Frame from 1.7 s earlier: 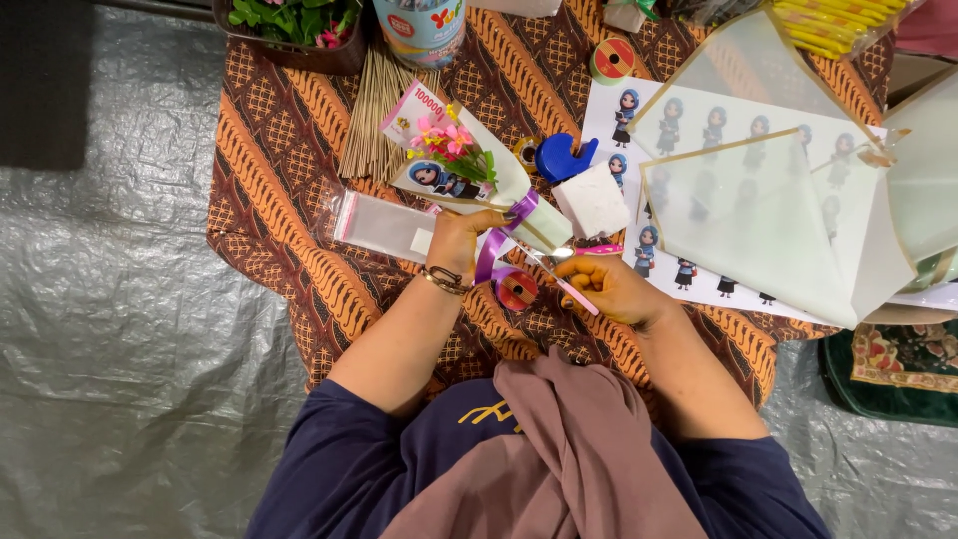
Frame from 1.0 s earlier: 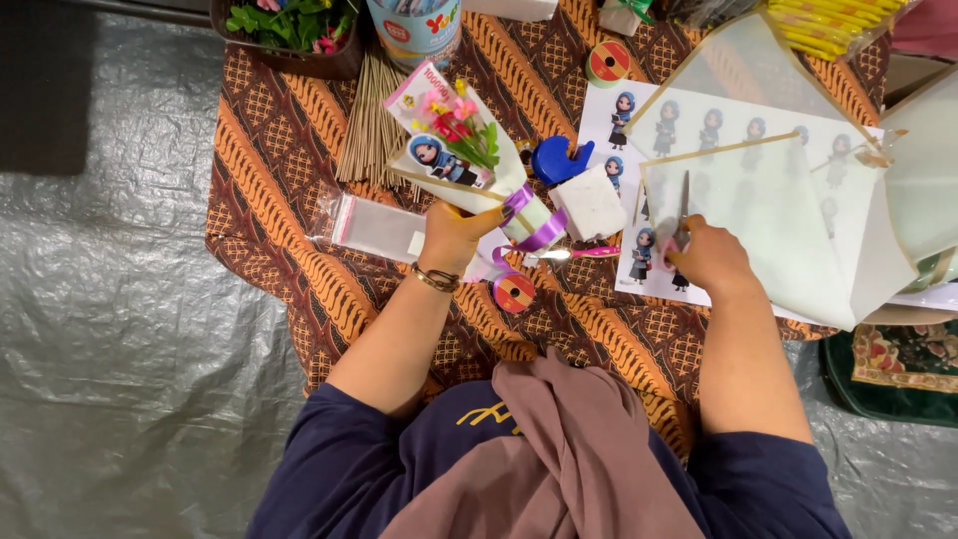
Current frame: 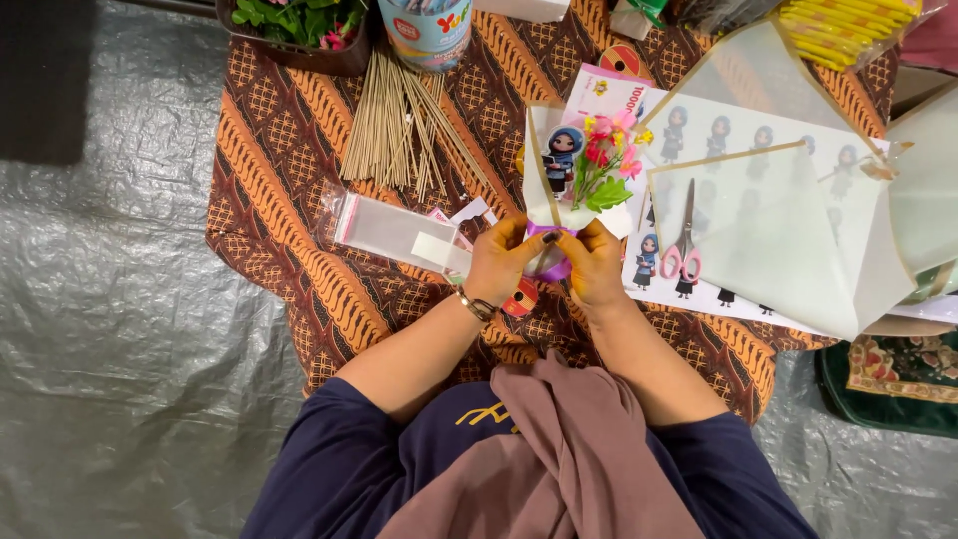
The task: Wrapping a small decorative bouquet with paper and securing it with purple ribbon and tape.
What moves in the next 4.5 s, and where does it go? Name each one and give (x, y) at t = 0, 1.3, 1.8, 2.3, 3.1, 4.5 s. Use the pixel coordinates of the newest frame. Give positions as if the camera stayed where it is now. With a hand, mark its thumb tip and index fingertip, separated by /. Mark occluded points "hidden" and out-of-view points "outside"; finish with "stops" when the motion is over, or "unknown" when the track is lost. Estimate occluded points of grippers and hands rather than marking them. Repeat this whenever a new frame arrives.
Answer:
small paper-wrapped flower bouquet: (578, 183) (444, 113) (532, 154) (572, 170) (522, 137) (553, 169)
blue tape dispenser: hidden (565, 168) (551, 210) (512, 195) (470, 175) (470, 175)
white foam block: (600, 210) (600, 210) (583, 250) (571, 251) (561, 236) (545, 235)
left hand: (548, 239)/(536, 223) (438, 183)/(432, 181) (513, 207)/(513, 212) (525, 227)/(519, 210) (494, 200)/(487, 192) (513, 215)/(499, 197)
right hand: (551, 234)/(559, 224) (592, 164)/(589, 146) (555, 192)/(561, 182) (561, 216)/(563, 196) (553, 232)/(555, 237) (541, 213)/(546, 211)

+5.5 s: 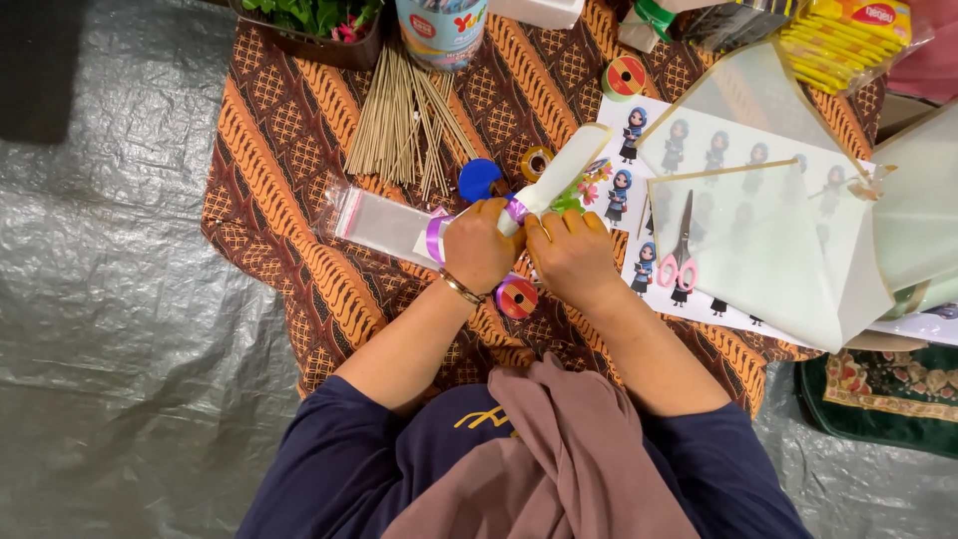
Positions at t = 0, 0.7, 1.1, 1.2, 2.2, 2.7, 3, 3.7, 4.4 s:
small paper-wrapped flower bouquet: (554, 183) (556, 181) (555, 181) (556, 182) (561, 177) (556, 181) (561, 184) (567, 184) (585, 191)
left hand: (532, 228)/(504, 206) (528, 227)/(505, 207) (534, 228)/(507, 208) (532, 230)/(508, 209) (524, 228)/(507, 207) (525, 240)/(511, 210) (530, 252)/(519, 215) (535, 239)/(520, 216) (522, 231)/(528, 217)
right hand: (528, 228)/(532, 221) (536, 232)/(532, 215) (538, 239)/(538, 232) (536, 241)/(539, 235) (543, 228)/(543, 236) (537, 232)/(538, 239) (544, 235)/(545, 245) (540, 234)/(570, 241) (556, 250)/(567, 228)

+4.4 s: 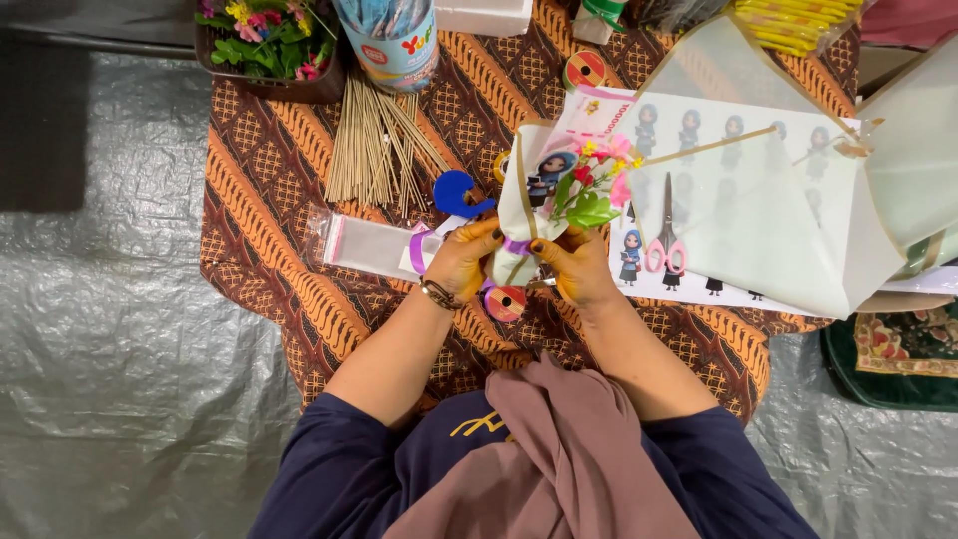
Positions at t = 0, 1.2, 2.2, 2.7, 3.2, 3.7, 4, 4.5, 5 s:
small paper-wrapped flower bouquet: (554, 187) (537, 180) (546, 193) (480, 137) (439, 126) (510, 162) (534, 146) (417, 113) (415, 107)
purple ribbon spool: (504, 301) (504, 301) (504, 301) (504, 301) (504, 301) (504, 301) (504, 301) (487, 321) (524, 256)
left hand: (501, 234)/(506, 220) (548, 261)/(533, 225) (540, 271)/(533, 232) (504, 227)/(491, 187) (481, 201)/(452, 160) (528, 252)/(505, 197) (531, 238)/(527, 212) (464, 197)/(459, 177) (457, 185)/(453, 180)
right hand: (530, 247)/(539, 225) (545, 267)/(549, 237) (578, 243)/(584, 209) (616, 217)/(617, 201) (523, 267)/(524, 252) (525, 264)/(527, 247) (530, 246)/(536, 227) (485, 323)/(484, 301) (522, 255)/(531, 234)

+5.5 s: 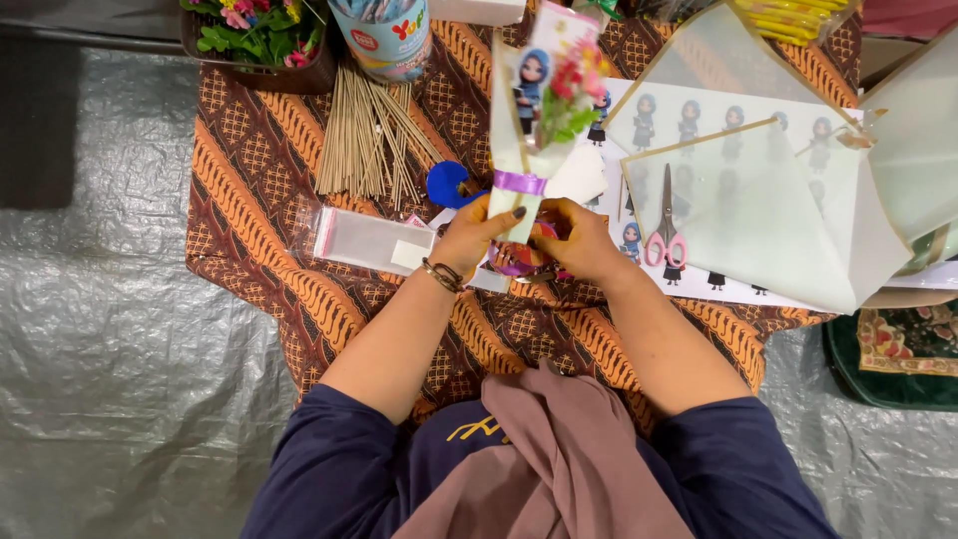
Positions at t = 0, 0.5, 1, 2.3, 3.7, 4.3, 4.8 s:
small paper-wrapped flower bouquet: (539, 120) (429, 87) (400, 74) (464, 79) (509, 177) (552, 168) (600, 216)
purple ribbon spool: (531, 247) (535, 245) (519, 96) hidden hidden (525, 115) (525, 115)
green ribbon spool: (582, 58) (582, 58) (582, 58) (623, 52) (586, 258) (584, 264) (563, 307)
left hand: (518, 214)/(512, 204) (464, 173)/(462, 170) (467, 164)/(450, 152) (491, 184)/(482, 171) (514, 283)/(527, 241) (522, 284)/(532, 257) (517, 303)/(532, 283)
right hand: (535, 239)/(541, 209) (542, 243)/(537, 225) (535, 93)/(537, 78) (614, 76)/(637, 50) (562, 267)/(587, 219) (564, 262)/(575, 231) (578, 287)/(580, 255)

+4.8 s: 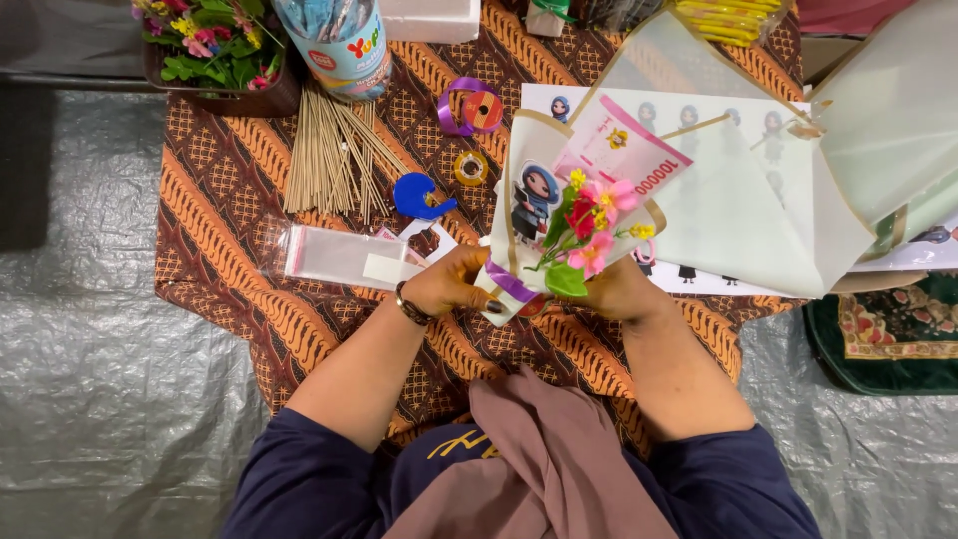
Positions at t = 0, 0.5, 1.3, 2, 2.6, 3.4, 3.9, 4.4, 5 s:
small paper-wrapped flower bouquet: (566, 219) (531, 188) (536, 158) (538, 152) (537, 157) (407, 128) (397, 109) (442, 153) (415, 183)
green ribbon spool: (533, 302) (529, 291) (525, 270) (533, 271) (528, 275) (488, 192) (466, 180) (484, 213) hidden
left hand: (494, 308)/(506, 288) (474, 296)/(490, 278) (480, 268)/(492, 251) (491, 265)/(501, 252) (483, 269)/(497, 253) (451, 236)/(451, 211) (431, 209)/(440, 187) (472, 221)/(471, 223) (500, 240)/(490, 224)
right hand: (548, 286)/(547, 253) (544, 281)/(541, 264) (544, 253)/(536, 245) (554, 243)/(550, 252) (546, 253)/(540, 247) (607, 243)/(596, 258) (564, 264)/(568, 266) (533, 255)/(529, 254) (505, 264)/(504, 261)

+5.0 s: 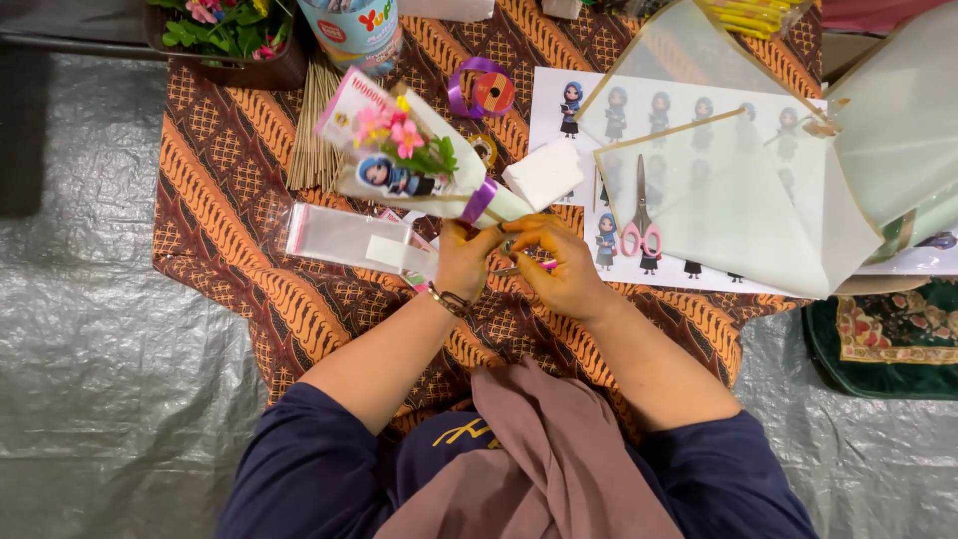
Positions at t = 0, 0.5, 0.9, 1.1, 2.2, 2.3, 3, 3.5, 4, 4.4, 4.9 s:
small paper-wrapped flower bouquet: (422, 165) (430, 184) (435, 184) (435, 185) (499, 137) (502, 134) (481, 139) (525, 112) (505, 117) (505, 116) (492, 123)
left hand: (507, 227)/(498, 211) (499, 217)/(490, 201) (505, 222)/(496, 207) (507, 224)/(498, 209) (526, 246)/(515, 213) (521, 242)/(514, 220) (505, 234)/(499, 236) (517, 240)/(507, 246) stops
right hand: (514, 253)/(513, 250) (527, 237)/(522, 236) (529, 227)/(526, 227) (530, 226)/(525, 225) (544, 223)/(544, 206) (545, 223)/(544, 206) (519, 246)/(537, 204) (540, 220)/(558, 179) (540, 224)/(549, 184) (539, 224)/(548, 186) (523, 234)/(541, 190)

